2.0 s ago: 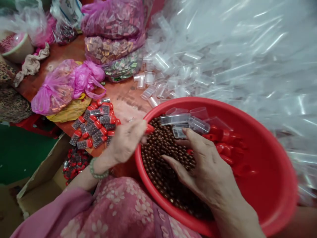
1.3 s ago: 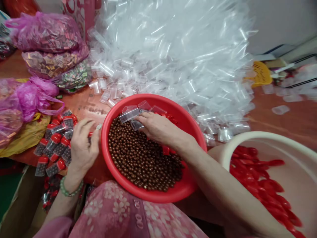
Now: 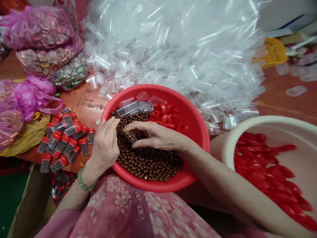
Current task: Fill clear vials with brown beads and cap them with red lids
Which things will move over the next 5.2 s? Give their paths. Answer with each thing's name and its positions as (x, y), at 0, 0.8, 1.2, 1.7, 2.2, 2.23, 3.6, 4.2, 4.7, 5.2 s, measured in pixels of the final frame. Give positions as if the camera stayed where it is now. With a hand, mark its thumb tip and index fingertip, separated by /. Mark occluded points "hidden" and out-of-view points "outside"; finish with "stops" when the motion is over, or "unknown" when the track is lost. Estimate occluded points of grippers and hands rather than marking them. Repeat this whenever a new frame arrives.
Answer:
clear vial: (131, 137) (137, 135) (130, 134) (134, 131) (127, 128) (126, 127) (129, 129) (129, 129) (125, 126) (126, 131)
red lid: hidden hidden hidden hidden (158, 110) (158, 109) (147, 121) (141, 122) (148, 120) (131, 121)
left hand: (115, 132)/(122, 120) (137, 142)/(139, 124) (136, 139)/(138, 133) (141, 135)/(140, 130) (138, 131)/(135, 126) (138, 131)/(135, 126) (143, 132)/(138, 130) (142, 132)/(138, 131) (139, 129)/(136, 125) (142, 135)/(139, 130)
right hand: (131, 145)/(123, 134) (138, 143)/(127, 134) (149, 131)/(143, 122) (154, 124)/(145, 123) (153, 113)/(153, 110) (155, 112)/(156, 108) (145, 124)/(142, 119) (141, 125)/(135, 120) (146, 122)/(143, 118) (133, 123)/(129, 118)

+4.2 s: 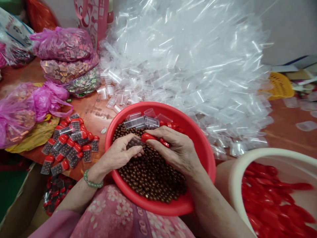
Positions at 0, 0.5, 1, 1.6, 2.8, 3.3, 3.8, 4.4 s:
clear vial: (135, 142) (132, 139) (134, 143) (135, 141) (133, 141) (133, 144) (126, 155) (81, 143)
red lid: (148, 138) (155, 137) (139, 135) (138, 134) (135, 134) (135, 137) (128, 146) (85, 137)
left hand: (148, 147)/(144, 146) (146, 144)/(142, 139) (149, 151)/(145, 145) (144, 147)/(147, 142) (144, 146)/(142, 142) (144, 149)/(143, 147) (123, 137)/(132, 153) (86, 138)/(87, 133)
right hand: (148, 140)/(143, 134) (153, 138)/(150, 133) (140, 137)/(137, 132) (140, 136)/(138, 130) (128, 148)/(133, 129) (128, 151)/(132, 131) (125, 160)/(123, 139) (135, 127)/(129, 122)

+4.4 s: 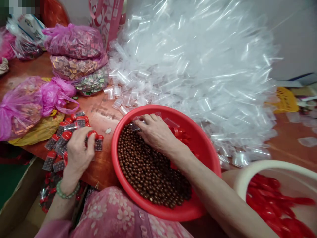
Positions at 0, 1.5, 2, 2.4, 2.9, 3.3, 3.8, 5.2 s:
clear vial: hidden (142, 138) (141, 136) (144, 142) (148, 149) (151, 154) (151, 151) (147, 147)
clear vial: (135, 126) (150, 141) (155, 154) (158, 155) (163, 156) (167, 157) (157, 156) (160, 144)
left hand: (93, 135)/(94, 130) (156, 145)/(145, 139) (147, 145)/(142, 136) (136, 148)/(133, 151) (136, 158)/(140, 162) (154, 167)/(158, 153) (158, 166)/(158, 152) (158, 160)/(159, 150)
right hand: (141, 129)/(136, 123) (144, 155)/(141, 141) (150, 157)/(147, 149) (163, 162)/(158, 167) (163, 168)/(153, 164) (159, 163)/(156, 151) (149, 159)/(146, 154) (153, 156)/(149, 146)

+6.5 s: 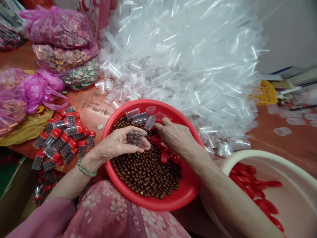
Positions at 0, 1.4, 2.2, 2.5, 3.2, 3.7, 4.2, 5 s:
clear vial: (135, 138) (135, 140) (135, 140) (136, 139) (133, 143) (132, 142) (133, 142) (125, 138)
red lid: hidden (174, 133) (152, 137) (150, 136) (144, 135) (139, 135) (140, 135) (132, 133)
left hand: (144, 151)/(147, 135) (141, 154)/(146, 135) (141, 151)/(147, 138) (146, 147)/(151, 142) (146, 151)/(145, 149) (145, 149)/(141, 151) (145, 148)/(143, 148) (145, 145)/(139, 147)
right hand: (162, 131)/(157, 128) (165, 133)/(175, 130) (150, 139)/(147, 129) unknown

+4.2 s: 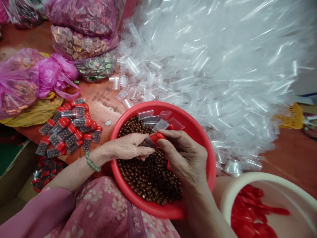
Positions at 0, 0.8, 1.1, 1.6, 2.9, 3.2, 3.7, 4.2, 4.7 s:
clear vial: (148, 143) (144, 139) (143, 139) (138, 139) (38, 145) stops
red lid: (157, 138) (150, 134) (148, 134) (142, 131) (48, 144) stops
left hand: (157, 151)/(154, 151) (160, 149)/(151, 150) (161, 149)/(151, 149) (149, 141)/(142, 150) (139, 156)/(147, 137) (141, 156)/(148, 136) (148, 159)/(150, 151) (152, 158)/(150, 151) (151, 150)/(149, 146)
right hand: (157, 139)/(156, 132) (134, 150)/(149, 123) (135, 147)/(145, 124) (142, 150)/(151, 121) (145, 150)/(142, 143) (145, 153)/(142, 144) (152, 156)/(151, 148) (156, 156)/(158, 150) (152, 157)/(159, 158)

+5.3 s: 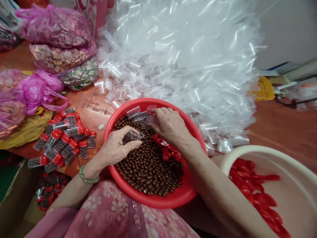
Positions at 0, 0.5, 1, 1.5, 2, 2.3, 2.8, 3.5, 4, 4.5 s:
clear vial: (134, 136) (134, 133) (133, 141) (132, 138) (128, 134) (129, 135) (133, 138) (137, 146) stops
red lid: hidden hidden (167, 132) (147, 134) (143, 135) (145, 134) (146, 129) (143, 139) stops
left hand: (143, 143)/(141, 139) (142, 137)/(140, 136) (147, 148)/(143, 143) (145, 145)/(138, 140) (145, 140)/(138, 133) (146, 140)/(142, 136) (145, 143)/(144, 141) (150, 155)/(143, 155) (152, 156)/(138, 157) (149, 156)/(135, 159)
right hand: (149, 122)/(149, 115) (160, 143)/(158, 139) (163, 138)/(164, 130) (143, 135)/(148, 133) (143, 140)/(148, 134) (147, 136)/(148, 129) (147, 131)/(143, 125) (144, 141)/(137, 133) (142, 146)/(133, 133) (142, 145)/(137, 135)

